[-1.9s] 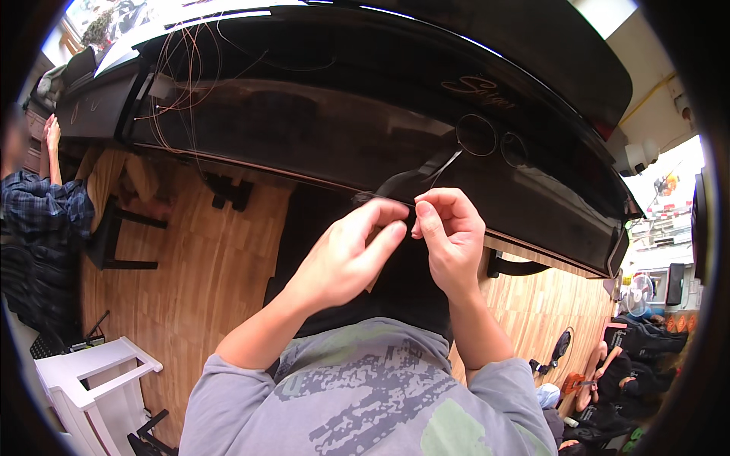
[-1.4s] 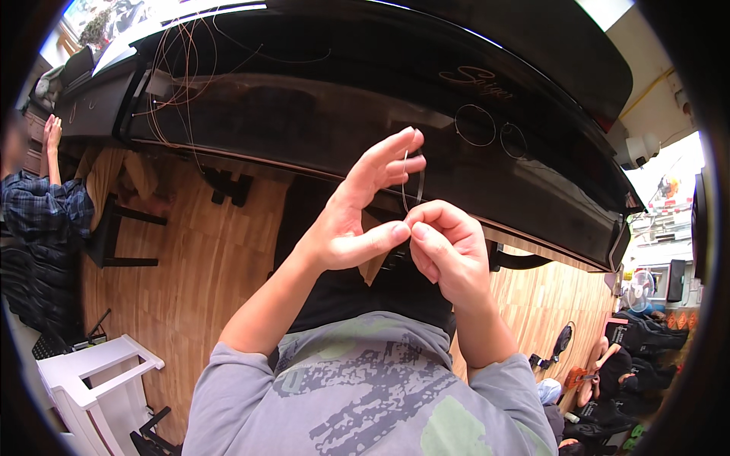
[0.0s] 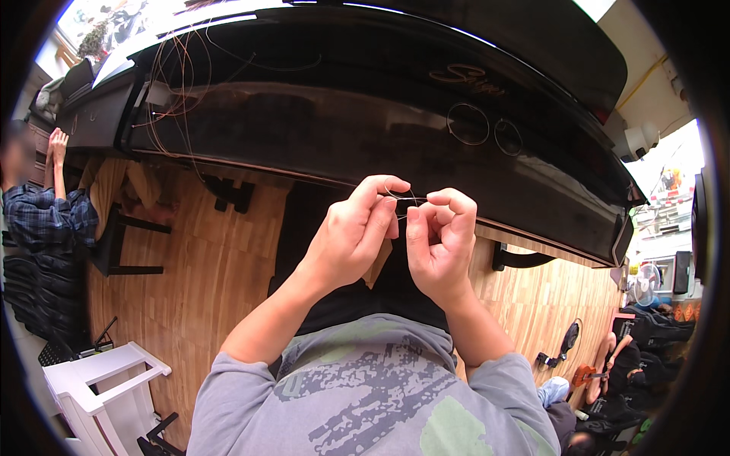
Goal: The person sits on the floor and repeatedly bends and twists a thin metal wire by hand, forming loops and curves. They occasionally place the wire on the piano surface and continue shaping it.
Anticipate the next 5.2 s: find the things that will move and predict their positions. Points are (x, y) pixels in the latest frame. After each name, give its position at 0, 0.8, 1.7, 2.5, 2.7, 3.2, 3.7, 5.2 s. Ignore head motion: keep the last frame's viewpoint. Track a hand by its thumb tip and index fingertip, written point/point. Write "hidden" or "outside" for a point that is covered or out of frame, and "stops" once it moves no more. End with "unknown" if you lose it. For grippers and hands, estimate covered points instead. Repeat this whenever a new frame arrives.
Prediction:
thin silver wire: (403, 202) (388, 216) (401, 203) (422, 214) (426, 207) (430, 205) (420, 204) (421, 214)
left hand: (387, 202)/(402, 191) (383, 191)/(385, 189) (386, 207)/(373, 199) (370, 202)/(375, 198) (361, 211)/(367, 189) (385, 234)/(393, 229) (384, 217)/(386, 214) (401, 239)/(390, 213)
right hand: (409, 214)/(431, 197) (399, 247)/(407, 200) (413, 219)/(418, 215) (444, 201)/(438, 188) (453, 193)/(447, 183) (459, 186)/(455, 177) (448, 195)/(448, 182) (441, 199)/(436, 181)

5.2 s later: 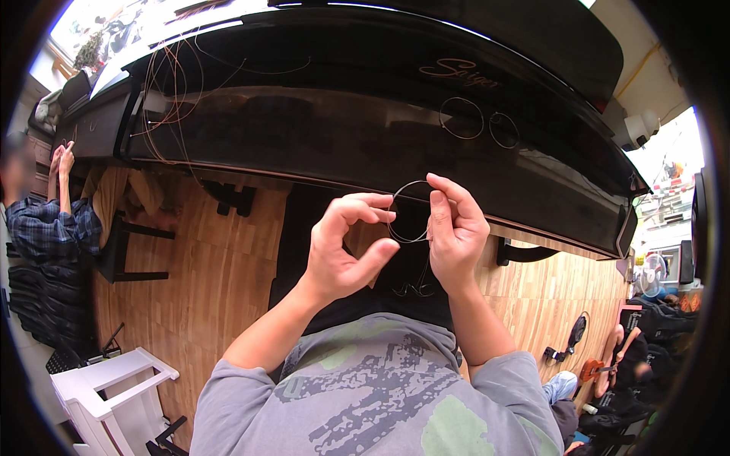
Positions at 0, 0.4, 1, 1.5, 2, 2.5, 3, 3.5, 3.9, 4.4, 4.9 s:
thin silver wire: (413, 212) (410, 215) (378, 192) (382, 219) (382, 223) (343, 176) (362, 192) (376, 207) (390, 194) (386, 202) (349, 208)
left hand: (393, 239)/(380, 212) (388, 234)/(389, 224) (339, 187)/(348, 191) (354, 192)/(362, 192) (357, 199)/(365, 188) (316, 179)/(342, 181) (332, 187)/(346, 208) (345, 211)/(360, 237) (347, 217)/(375, 210) (354, 218)/(368, 210) (341, 202)/(352, 195)
right hand: (434, 196)/(428, 178) (427, 200)/(420, 182) (435, 196)/(420, 181) (402, 219)/(385, 206) (401, 204)/(416, 168) (437, 187)/(450, 162) (446, 218)/(452, 200) (392, 194)/(395, 187) (415, 173)/(418, 173) (411, 189)/(417, 182) (374, 253)/(382, 237)

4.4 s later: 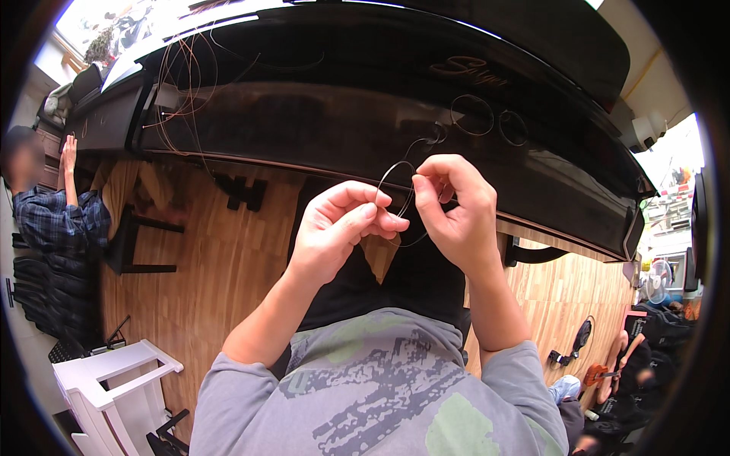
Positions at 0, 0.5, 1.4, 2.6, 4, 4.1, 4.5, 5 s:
thin silver wire: (398, 192) (362, 198) (371, 181) (431, 200) (445, 227) (437, 230) (425, 244) (419, 252)
left hand: (367, 206)/(381, 199) (354, 190)/(365, 184) (373, 210)/(380, 203) (407, 218)/(403, 192) (392, 218)/(376, 222) (384, 212)/(366, 219) (351, 189)/(359, 207) (346, 192)/(356, 208)
right hand: (423, 180)/(429, 173) (385, 244)/(393, 228) (414, 243)/(413, 238) (418, 218)/(424, 209) (423, 257)/(441, 249) (420, 263)/(439, 263) (410, 290)/(435, 292) (409, 296)/(414, 293)

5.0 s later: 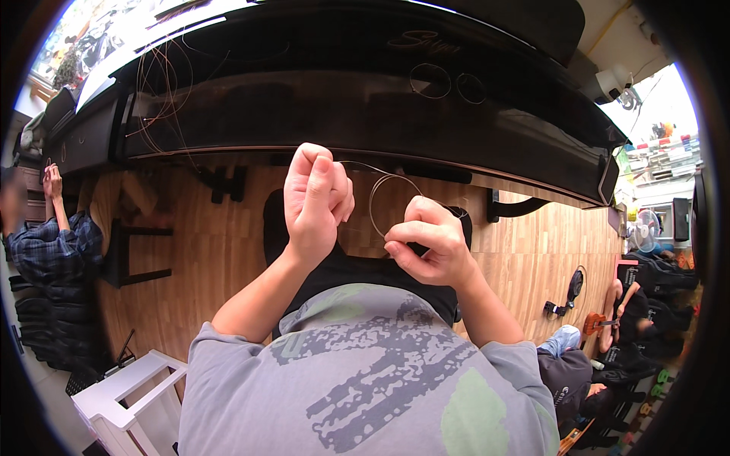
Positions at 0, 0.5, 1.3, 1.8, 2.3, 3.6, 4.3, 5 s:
thin silver wire: (391, 202) (410, 197) (418, 202) (400, 183) (390, 189) (405, 196) (397, 188) (393, 200)
left hand: (323, 158)/(333, 171) (342, 180)/(370, 203) (389, 208)/(392, 212) (369, 192)/(376, 200) (336, 168)/(347, 191) (388, 177)/(396, 186) (379, 173)/(379, 179) (377, 190)/(375, 190)
right hand: (390, 244)/(394, 240) (406, 227)/(410, 225) (403, 240)/(409, 235) (448, 251)/(475, 236) (432, 192)/(426, 163) (417, 204)/(416, 178) (480, 154)/(467, 192) (444, 171)/(464, 200)

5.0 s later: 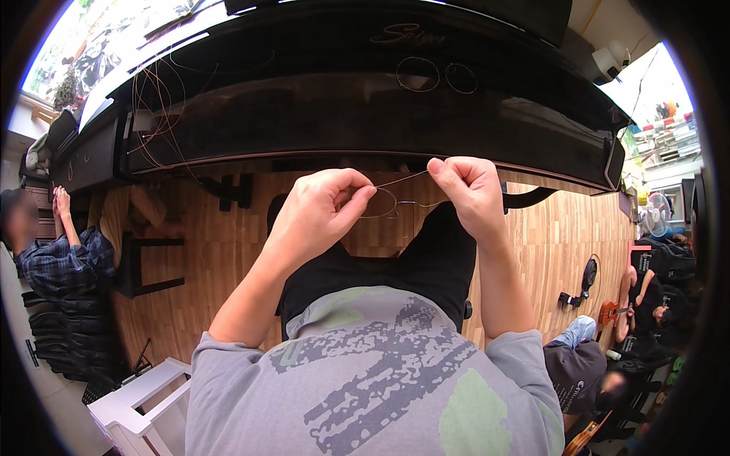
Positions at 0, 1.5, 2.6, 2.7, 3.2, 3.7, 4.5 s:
thin silver wire: (382, 199) (398, 216) (428, 217) (423, 217) (404, 185) (403, 216) (423, 196)
left hand: (365, 191)/(364, 191) (385, 181)/(385, 199) (413, 242)/(408, 255) (410, 239)/(412, 237) (391, 217)/(371, 190) (390, 193)/(412, 177) (399, 216)/(410, 206)
right hand: (432, 167)/(456, 195) (419, 197)/(421, 192) (433, 196)/(442, 191) (428, 197)/(434, 195) (425, 190)/(431, 188) (426, 190)/(430, 187) (436, 185)/(439, 185)

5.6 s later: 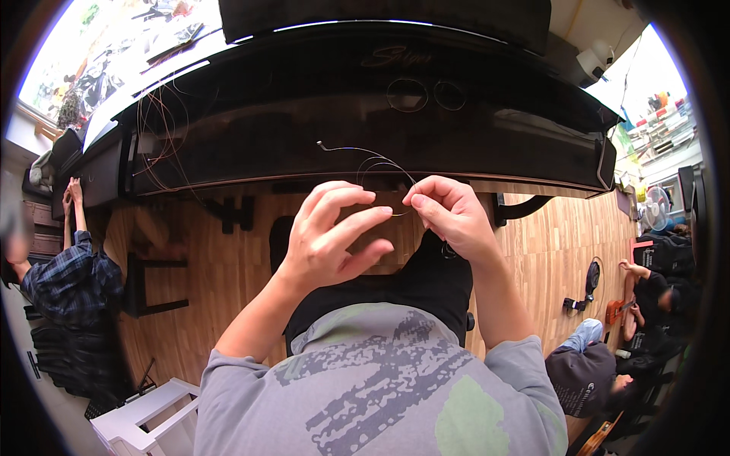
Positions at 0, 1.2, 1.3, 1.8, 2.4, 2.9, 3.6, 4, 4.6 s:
thin silver wire: (386, 178) (385, 206) (385, 206) (395, 210) (395, 199) (393, 179) (389, 180) (380, 184) (366, 187)
left hand: (386, 234)/(387, 209) (364, 188)/(364, 187) (362, 188)/(361, 187) (369, 199)/(367, 196) (390, 207)/(389, 190) (386, 197)/(399, 188) (385, 204)/(392, 203) (363, 186)/(370, 179) (330, 172)/(350, 168)
right hand: (415, 197)/(409, 202) (425, 193)/(417, 201) (422, 195)/(416, 199) (421, 197)/(425, 209) (410, 213)/(410, 217) (395, 224)/(395, 224) (431, 179)/(424, 184) (423, 184)/(411, 194) (427, 179)/(414, 187)

